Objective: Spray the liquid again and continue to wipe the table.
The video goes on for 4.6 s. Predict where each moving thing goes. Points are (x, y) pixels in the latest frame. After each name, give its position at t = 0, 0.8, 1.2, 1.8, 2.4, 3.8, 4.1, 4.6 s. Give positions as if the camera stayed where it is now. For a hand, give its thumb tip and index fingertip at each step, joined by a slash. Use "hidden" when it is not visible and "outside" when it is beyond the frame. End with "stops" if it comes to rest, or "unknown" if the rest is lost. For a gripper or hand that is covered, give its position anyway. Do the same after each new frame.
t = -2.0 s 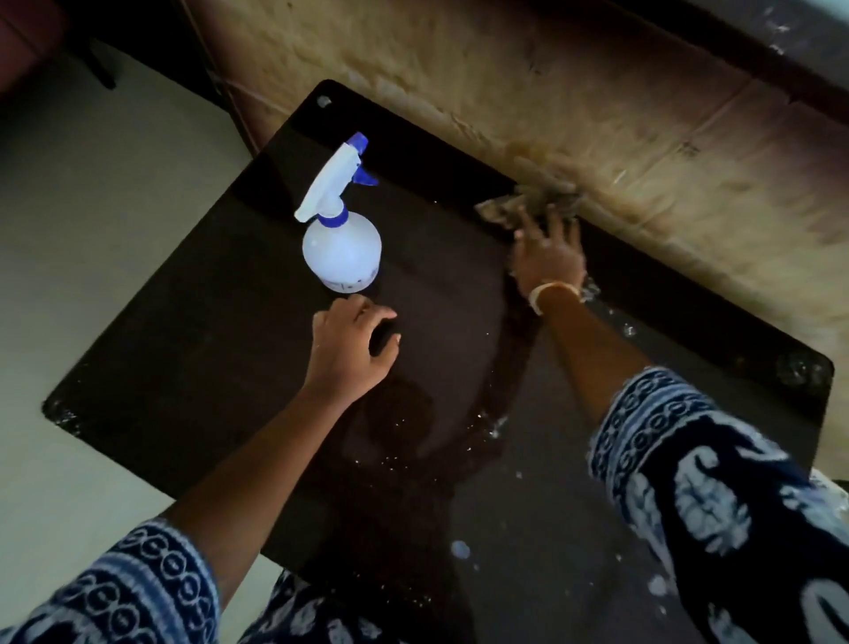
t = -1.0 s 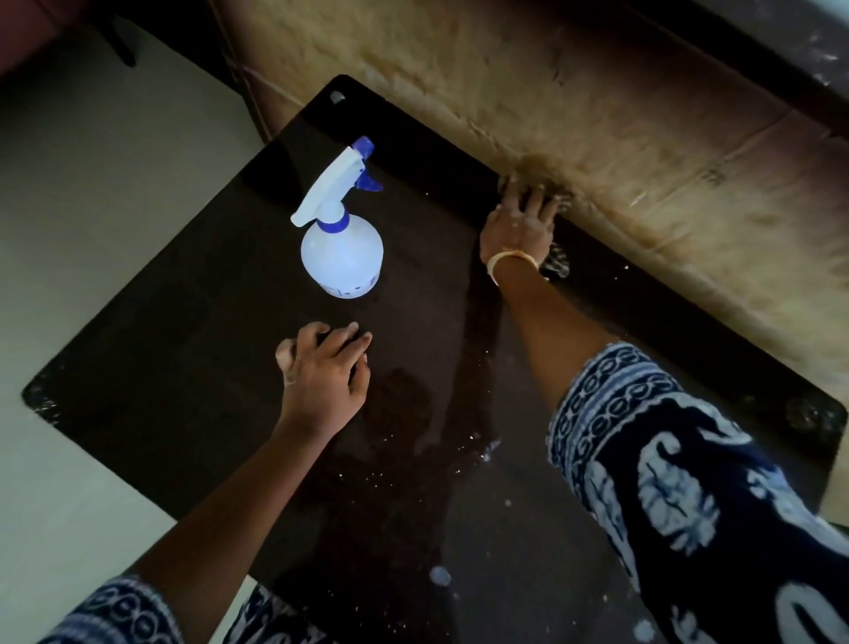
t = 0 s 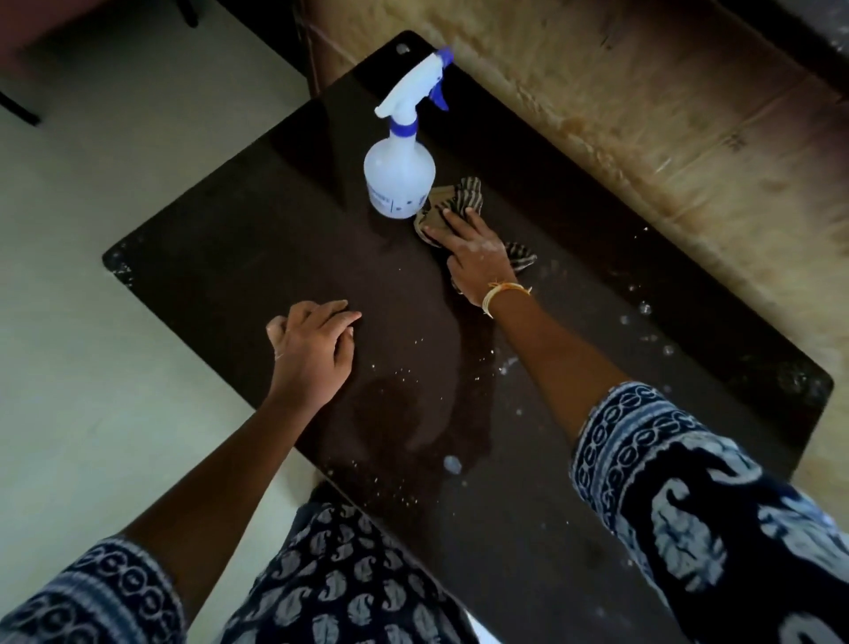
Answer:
brown and black checked cloth: (462, 216) (393, 328) (561, 272) (343, 341) (538, 332) (395, 547) (459, 557) (514, 506)
left hand: (342, 332)/(349, 313) (250, 386)/(239, 393) (255, 398)/(297, 378) (259, 405)/(299, 392) (280, 425)/(289, 441) (332, 512)/(340, 514) (427, 521)/(436, 510) (495, 513)/(490, 471)
right hand: (456, 254)/(432, 225) (431, 343)/(401, 308) (564, 266)/(565, 244) (355, 383)/(330, 345) (531, 360)/(530, 322) (421, 564)/(378, 528) (486, 572)/(452, 519) (550, 486)/(532, 463)

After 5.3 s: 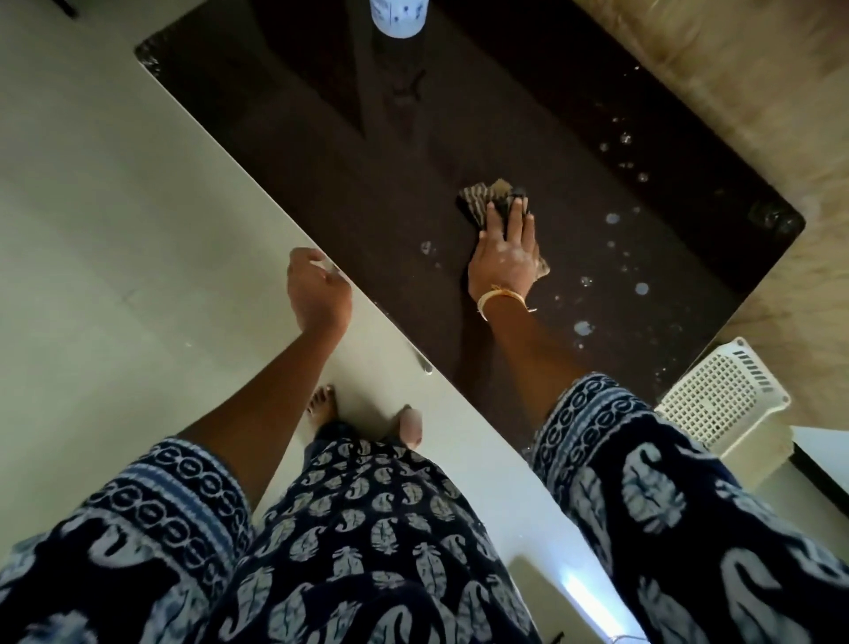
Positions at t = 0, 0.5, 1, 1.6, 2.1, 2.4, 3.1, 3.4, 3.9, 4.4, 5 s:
brown and black checked cloth: (499, 212) (467, 198) (364, 259) (406, 195) (564, 165) (416, 182) (538, 100) (637, 72) (559, 40) (585, 23) (717, 124)
left hand: (329, 277)/(325, 259) (343, 281)/(345, 274) (334, 282)/(339, 277) (321, 279)/(312, 263) (357, 227)/(348, 194) (387, 172)/(383, 145) (496, 113)/(499, 80) (507, 101)/(501, 71) (505, 103)/(497, 76) (505, 101)/(498, 79) (536, 142)/(534, 116)
right hand: (480, 240)/(486, 212) (482, 228)/(474, 202) (390, 292)/(367, 269) (413, 243)/(395, 215) (554, 190)/(564, 160) (430, 214)/(413, 184) (539, 139)/(536, 112) (640, 105)/(645, 81) (572, 71)/(561, 52) (546, 69)/(545, 39) (667, 144)/(691, 114)

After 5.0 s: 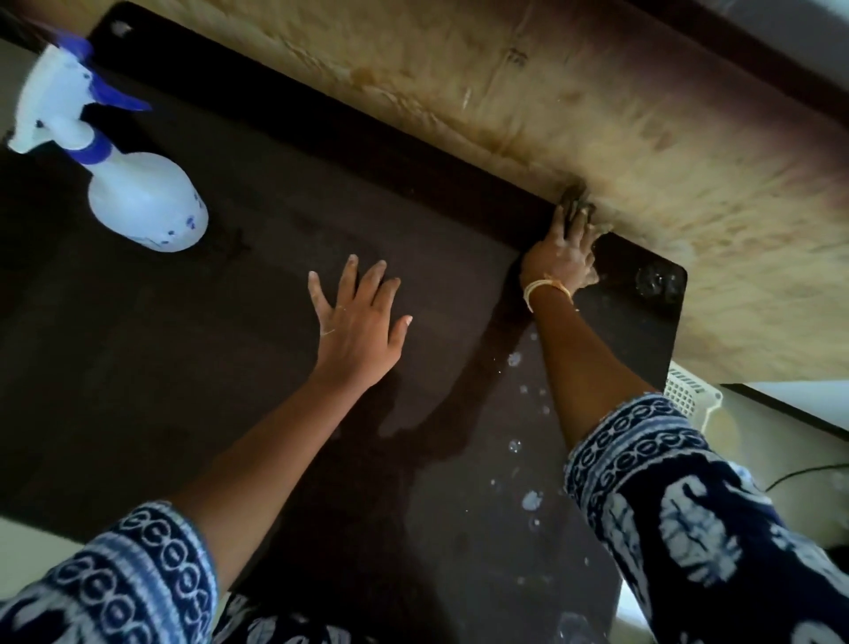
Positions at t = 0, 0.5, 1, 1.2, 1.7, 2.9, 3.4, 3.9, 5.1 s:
brown and black checked cloth: (577, 219) (548, 231) (467, 416) (511, 321) (474, 244) (481, 415) (320, 609) (514, 479) (467, 520)
left hand: (402, 318)/(387, 283) (402, 403)/(390, 375) (407, 462)/(403, 423) (403, 462)/(400, 425) (388, 475)/(383, 445) (262, 621)/(269, 612) (281, 636)/(303, 614) (309, 643)/(329, 607) (391, 633)/(399, 625)
right hand: (536, 250)/(546, 209) (551, 282)/(532, 234) (507, 458)/(461, 437) (560, 356)/(524, 326) (462, 284)/(453, 239) (494, 460)/(469, 415) (381, 630)/(332, 613) (506, 529)/(489, 470) (510, 565)/(462, 535)

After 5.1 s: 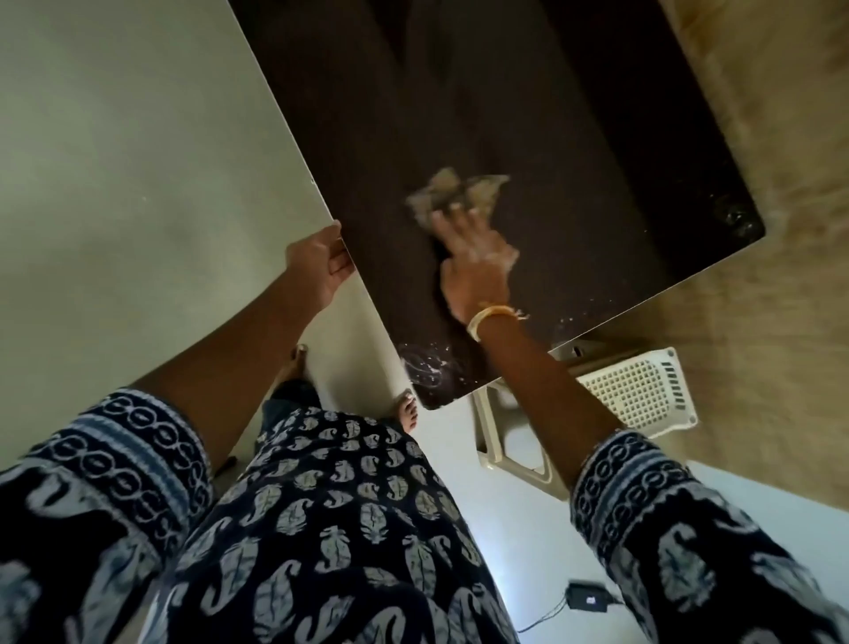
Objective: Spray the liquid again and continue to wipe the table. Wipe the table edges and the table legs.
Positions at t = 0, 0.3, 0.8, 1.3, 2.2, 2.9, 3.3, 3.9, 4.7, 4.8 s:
brown and black checked cloth: (456, 199) (518, 189) (472, 202) (603, 219) (640, 195) (665, 182) (660, 265) (581, 358) (421, 289) (369, 262)
left hand: (343, 228)/(352, 230) (355, 254)/(364, 259) (350, 258)/(363, 259) (349, 260)/(335, 255) (583, 255)/(577, 221) (614, 234)/(605, 207) (586, 264)/(582, 243) (499, 311)/(505, 306) (402, 241)/(406, 240) (345, 212)/(351, 207)
right hand: (455, 268)/(441, 218) (548, 246)/(533, 202) (470, 266)/(457, 217) (579, 271)/(585, 225) (639, 250)/(635, 203) (643, 231)/(653, 188) (625, 290)/(644, 259) (604, 355)/(590, 338) (414, 263)/(402, 253) (355, 233)/(352, 233)

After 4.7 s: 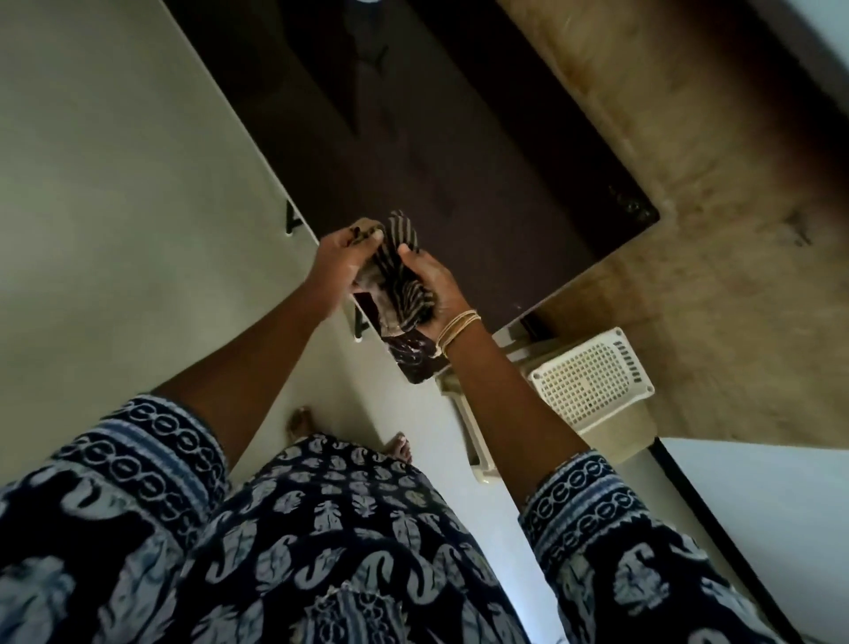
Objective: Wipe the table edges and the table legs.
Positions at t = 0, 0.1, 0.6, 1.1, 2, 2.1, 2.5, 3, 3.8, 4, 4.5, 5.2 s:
brown and black checked cloth: (393, 272) (349, 255) (193, 194) (126, 153) (85, 78) (73, 58) outside outside outside outside (183, 2) outside
left hand: (373, 235)/(377, 233) (327, 218)/(331, 212) (175, 156)/(175, 167) (94, 119)/(88, 125) (45, 52)/(49, 60) (40, 27)/(48, 35) outside outside outside outside stops
right hand: (385, 249)/(374, 249) (337, 229)/(333, 237) (202, 171)/(216, 177) (147, 134)/(162, 146) (107, 61)/(128, 81) (96, 40)/(104, 56) outside outside outside outside (183, 29)/(154, 6) (169, 11)/outside

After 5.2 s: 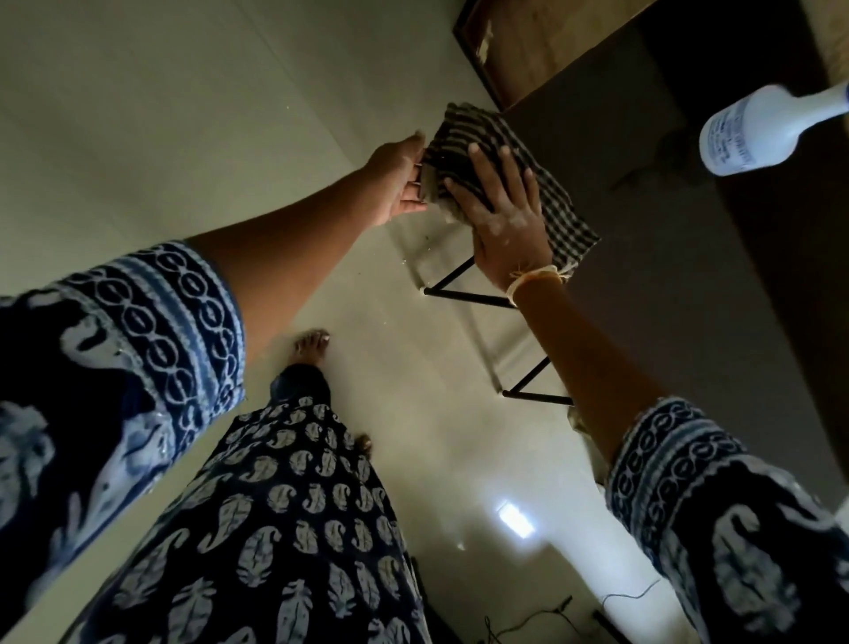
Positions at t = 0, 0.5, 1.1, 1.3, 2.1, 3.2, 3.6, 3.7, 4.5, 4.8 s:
brown and black checked cloth: (504, 186) (579, 327) (613, 375) (634, 415) (649, 443) (691, 508) (713, 547) (721, 559) (748, 594) (759, 584)
left hand: (424, 139)/(441, 167) (491, 236)/(503, 244) (544, 306)/(544, 301) (545, 316)/(547, 307) (573, 343)/(570, 336) (640, 466)/(646, 462) (672, 499)/(674, 496) (678, 508)/(684, 514) (694, 568)/(719, 554) (733, 579)/(755, 564)
right hand: (488, 227)/(460, 184) (554, 345)/(542, 306) (583, 394)/(580, 358) (600, 430)/(604, 398) (611, 455)/(619, 423) (660, 509)/(660, 488) (693, 551)/(685, 525) (705, 558)/(694, 538) (730, 596)/(756, 569) (748, 577)/(773, 562)

